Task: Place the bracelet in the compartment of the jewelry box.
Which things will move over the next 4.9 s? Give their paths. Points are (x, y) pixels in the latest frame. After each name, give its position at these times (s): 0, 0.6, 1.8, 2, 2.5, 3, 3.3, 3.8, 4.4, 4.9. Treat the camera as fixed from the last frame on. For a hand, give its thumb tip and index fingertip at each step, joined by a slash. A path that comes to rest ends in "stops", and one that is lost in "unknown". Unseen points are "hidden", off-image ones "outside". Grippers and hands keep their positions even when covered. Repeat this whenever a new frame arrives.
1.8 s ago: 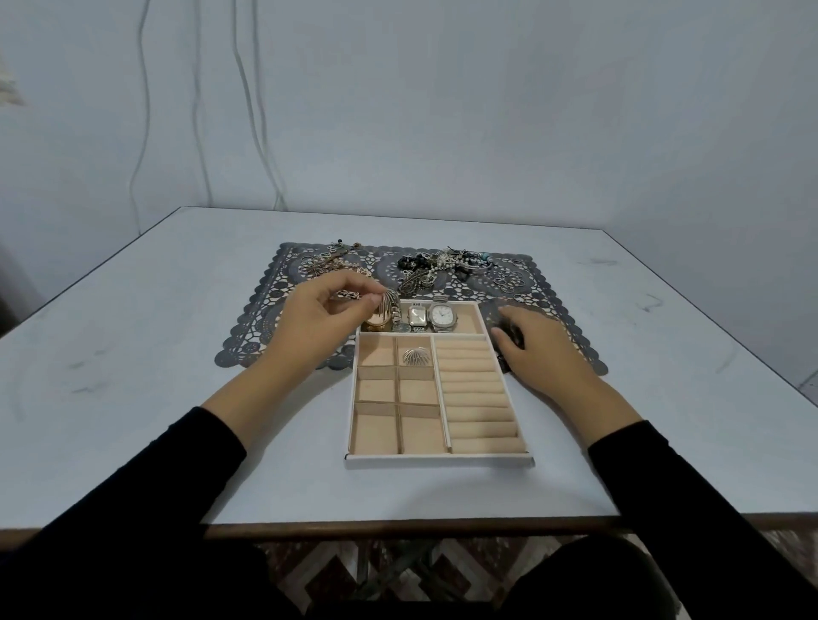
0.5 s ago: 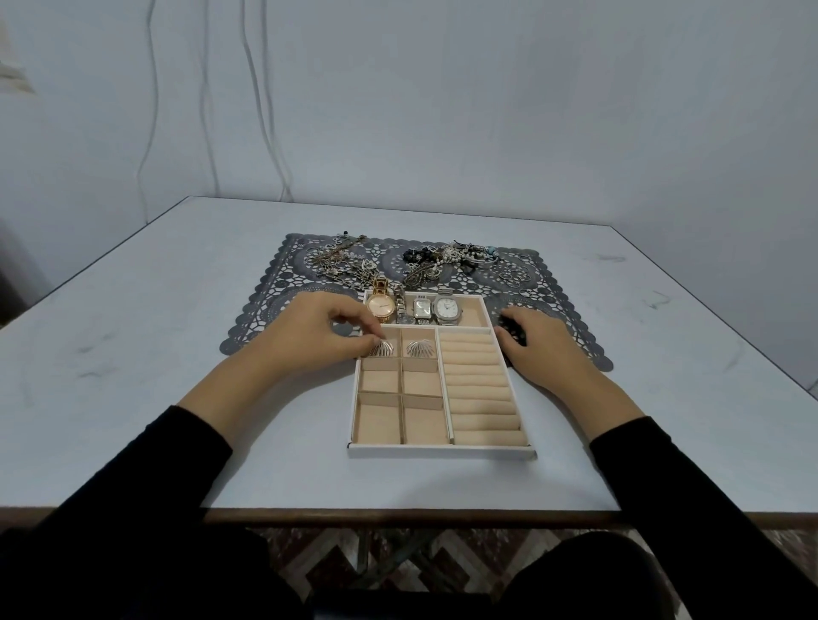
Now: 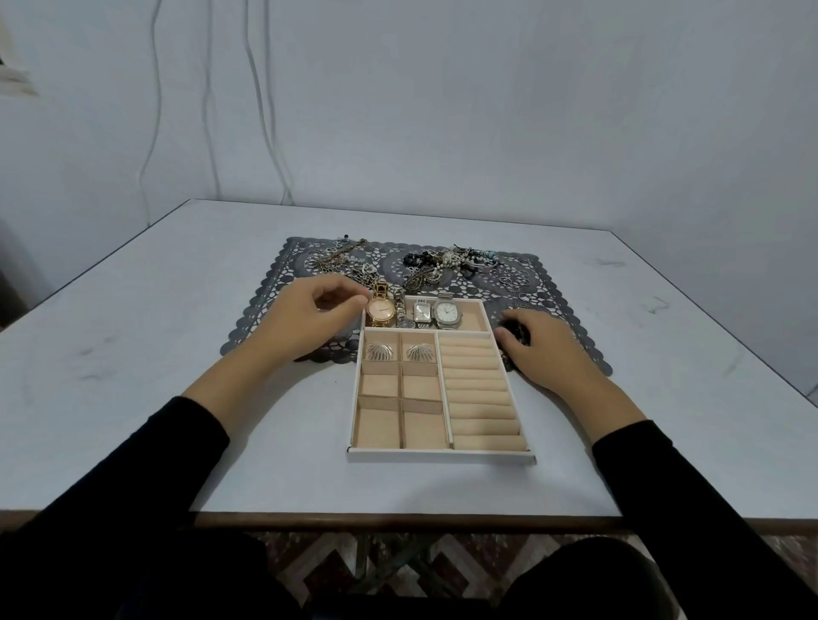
black bead bracelet: (419, 260) (419, 260) (419, 260) (419, 258) (410, 244) (403, 231) (405, 223) (391, 224) (376, 255) (366, 275)
brown bead bracelet: (418, 279) (418, 279) (418, 279) (418, 279) (423, 272) (441, 246) (449, 230) (446, 218) (448, 242) (422, 320)
left hand: (363, 297)/(372, 295) (357, 267)/(363, 259) (403, 262)/(411, 261) (404, 264)/(407, 263) (402, 232)/(407, 232) (406, 209)/(409, 208) (404, 202)/(407, 199) (391, 197)/(394, 194) (375, 227)/(378, 220) (364, 243)/(367, 234)
right hand: (499, 327)/(501, 312) (479, 273)/(475, 261) (450, 272)/(442, 270) (453, 264)/(439, 264) (436, 258)/(433, 256) (448, 229)/(446, 226) (455, 213)/(452, 209) (454, 199)/(452, 190) (459, 217)/(455, 207) (437, 294)/(427, 282)

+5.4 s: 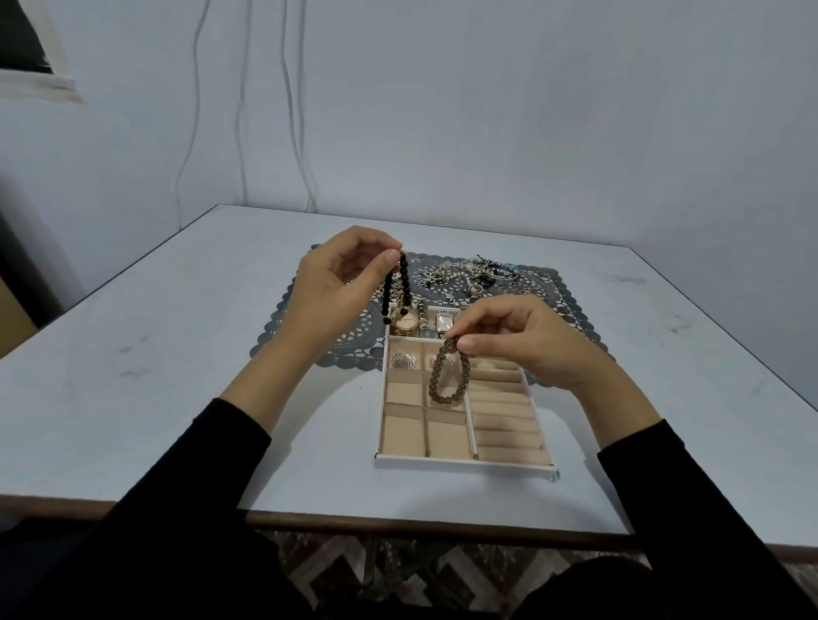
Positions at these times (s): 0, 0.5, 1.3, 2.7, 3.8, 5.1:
black bead bracelet: (396, 288) (399, 290) (400, 293) (402, 298) (402, 305) (404, 364)
brown bead bracelet: (449, 372) (445, 374) (446, 382) (440, 392) stops
left hand: (395, 254)/(397, 247) (398, 258)/(401, 250) (400, 262)/(403, 255) (401, 265)/(406, 259) (402, 276)/(407, 268) (397, 341)/(403, 332)
right hand: (461, 345)/(450, 336) (460, 357)/(451, 342) (466, 370)/(460, 353) (439, 383)/(437, 377) (478, 335)/(468, 326) (532, 351)/(531, 346)

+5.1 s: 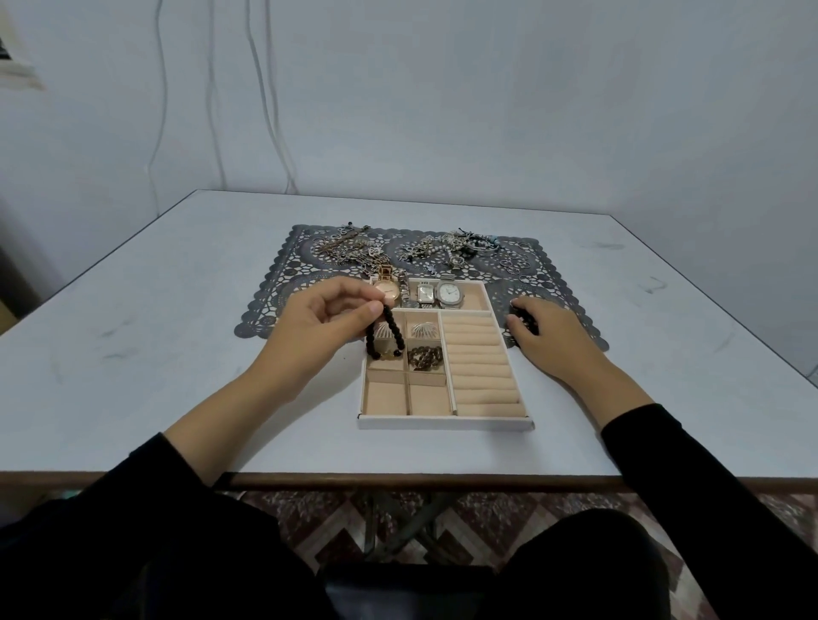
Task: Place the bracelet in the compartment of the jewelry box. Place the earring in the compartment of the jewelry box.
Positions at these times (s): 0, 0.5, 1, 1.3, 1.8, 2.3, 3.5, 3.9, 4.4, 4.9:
black bead bracelet: (385, 332) (394, 332) (379, 333) (381, 332) (393, 348) (392, 355) (385, 359) stops
left hand: (376, 309)/(381, 300) (394, 315)/(396, 305) (372, 311)/(369, 303) (371, 313)/(383, 297) (397, 338)/(397, 328) (387, 358)/(395, 350) (396, 347)/(405, 333) (366, 262)/(372, 256) (381, 258)/(386, 246) (397, 247)/(404, 244)
right hand: (511, 316)/(510, 312) (511, 315)/(509, 308) (512, 315)/(510, 308) (512, 315)/(510, 309) (512, 316)/(511, 310) (513, 315)/(512, 309) (512, 315)/(511, 306) (518, 287)/(516, 283) (463, 261)/(459, 247) (460, 260)/(455, 256)

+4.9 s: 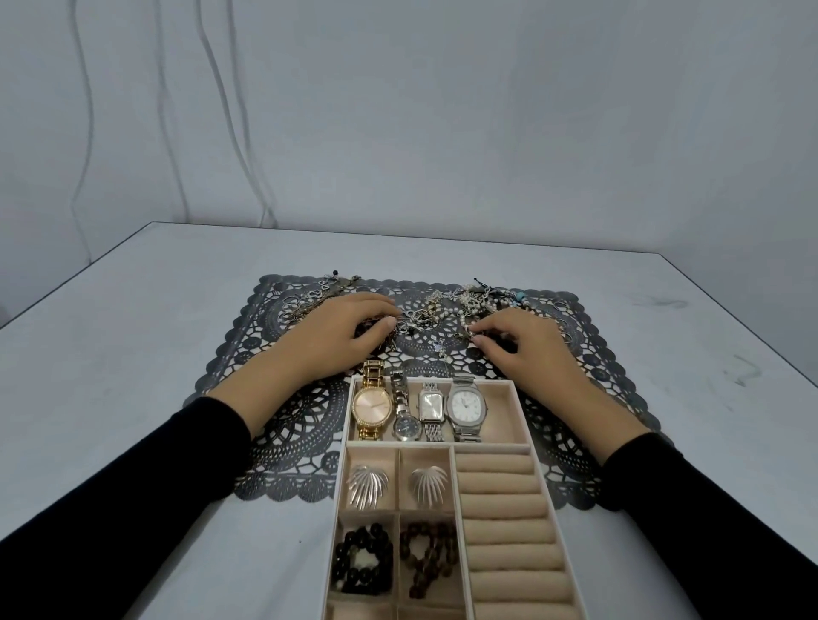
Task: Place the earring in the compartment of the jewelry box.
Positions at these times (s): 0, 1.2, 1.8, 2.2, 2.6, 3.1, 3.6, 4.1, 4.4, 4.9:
pearl chain bracelet with black charm: (419, 318) (419, 318) (419, 318) (419, 318) (430, 316) (435, 305) (454, 300) (464, 296) (472, 287) (478, 264)
silver hoop earring: hidden hidden (433, 299) (435, 298) (426, 290) (426, 295) (424, 296) (419, 288) stops
left hand: (392, 320)/(402, 310) (429, 312)/(435, 290) (421, 299)/(431, 287) (426, 299)/(430, 289) (422, 287)/(420, 280) (420, 290)/(421, 281) (419, 289)/(423, 283) (411, 283)/(415, 275) (411, 280)/(415, 271) (410, 279)/(412, 268)
right hand: (477, 336)/(471, 328) (491, 336)/(482, 328) (487, 332)/(476, 332) (445, 326)/(444, 311) (437, 325)/(435, 321) (442, 296)/(442, 293) (449, 286)/(447, 283) (463, 280)/(465, 276) (474, 268)/(472, 262) (480, 246)/(480, 240)

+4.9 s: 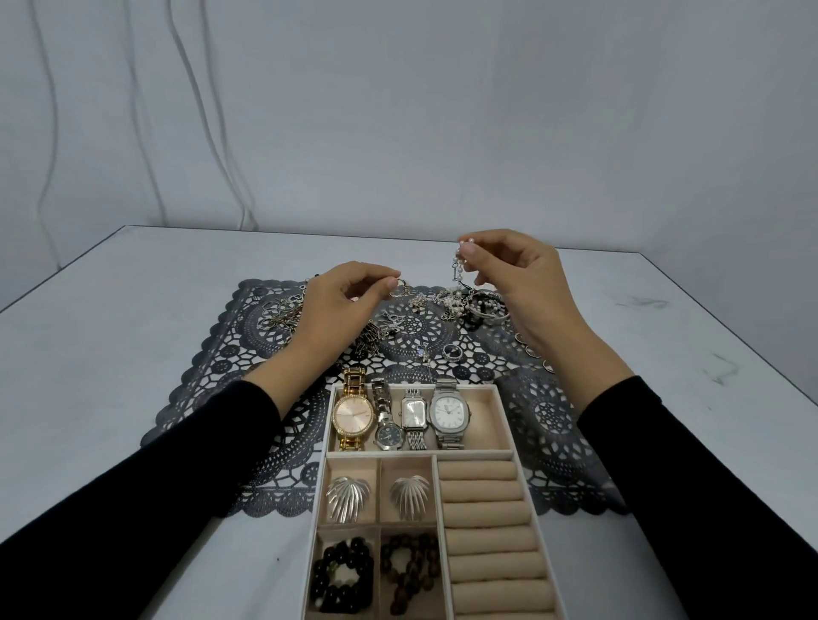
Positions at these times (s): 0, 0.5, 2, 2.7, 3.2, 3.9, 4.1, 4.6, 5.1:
pearl chain bracelet with black charm: (460, 268) (463, 260) (397, 500) (405, 498) stops
silver hoop earring: (399, 288) (375, 284) (322, 404) (328, 403) (334, 408) (344, 429) (347, 441) (352, 474) (354, 498)
left hand: (393, 284)/(395, 272) (363, 279)/(366, 266) (306, 408)/(310, 396) (308, 411)/(315, 391) (317, 417)/(323, 394) (325, 433)/(336, 410) (334, 443)/(344, 425) (344, 469)/(356, 465) (357, 494)/(374, 486)
right hand: (462, 250)/(461, 243) (474, 220)/(471, 208) (410, 467)/(403, 445) (406, 482)/(398, 467) (410, 482)/(396, 473) (518, 398)/(505, 375) (536, 416)/(534, 381) (529, 423)/(529, 411) (527, 421)/(528, 409)

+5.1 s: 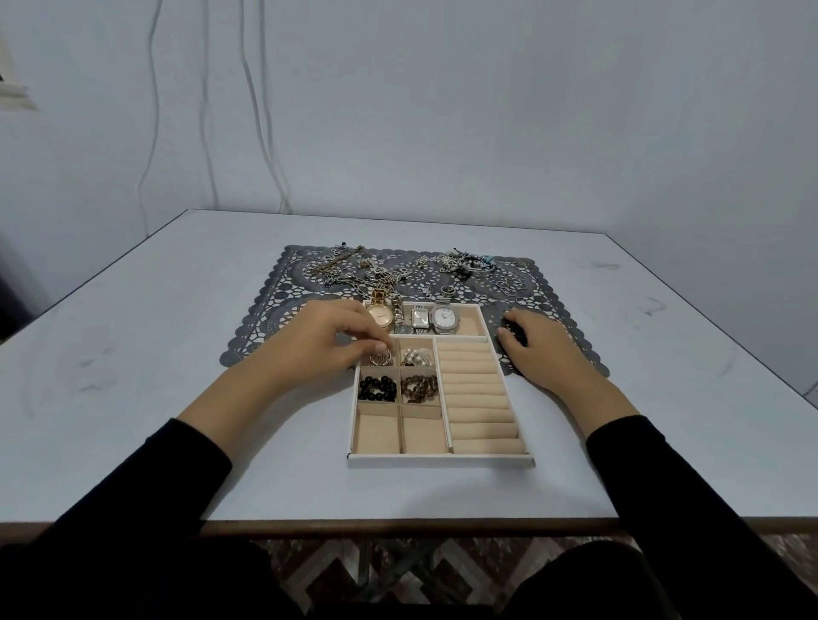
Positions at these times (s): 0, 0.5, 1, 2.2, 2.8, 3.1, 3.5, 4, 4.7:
silver hoop earring: (447, 293) (447, 293) (447, 293) (447, 293) (453, 284) (462, 274) (459, 256) (439, 286) (417, 336)
small silver earring: hidden hidden hidden (388, 272) (384, 256) (384, 252) (382, 251) (377, 275) (376, 273)
left hand: (385, 349)/(396, 343) (379, 335)/(383, 325) (345, 291)/(352, 280) (381, 270)/(389, 267) (380, 257)/(385, 251) (379, 251)/(383, 249) (377, 251)/(379, 246) (368, 282)/(371, 268) (371, 277)/(370, 265)
right hand: (500, 327)/(502, 325) (500, 327)/(503, 322) (502, 315)/(504, 314) (448, 287)/(440, 278) (453, 290)/(453, 283) (463, 279)/(461, 268) (462, 259)/(460, 248) (450, 294)/(442, 281) (430, 341)/(421, 329)

